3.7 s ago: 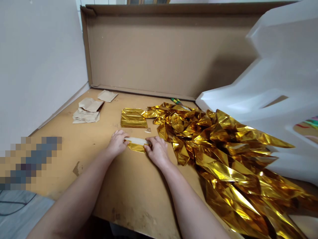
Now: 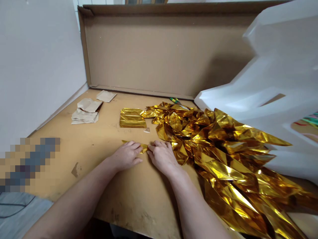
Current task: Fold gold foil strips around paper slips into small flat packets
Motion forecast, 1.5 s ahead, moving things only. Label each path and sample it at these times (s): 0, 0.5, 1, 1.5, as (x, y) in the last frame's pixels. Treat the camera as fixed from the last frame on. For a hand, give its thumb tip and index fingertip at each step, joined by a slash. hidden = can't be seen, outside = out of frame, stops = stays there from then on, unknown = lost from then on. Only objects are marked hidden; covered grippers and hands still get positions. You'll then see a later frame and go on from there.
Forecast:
right hand: (148, 150)/(148, 151) (140, 151)/(139, 148) (140, 152)/(137, 145) (139, 152)/(136, 146)

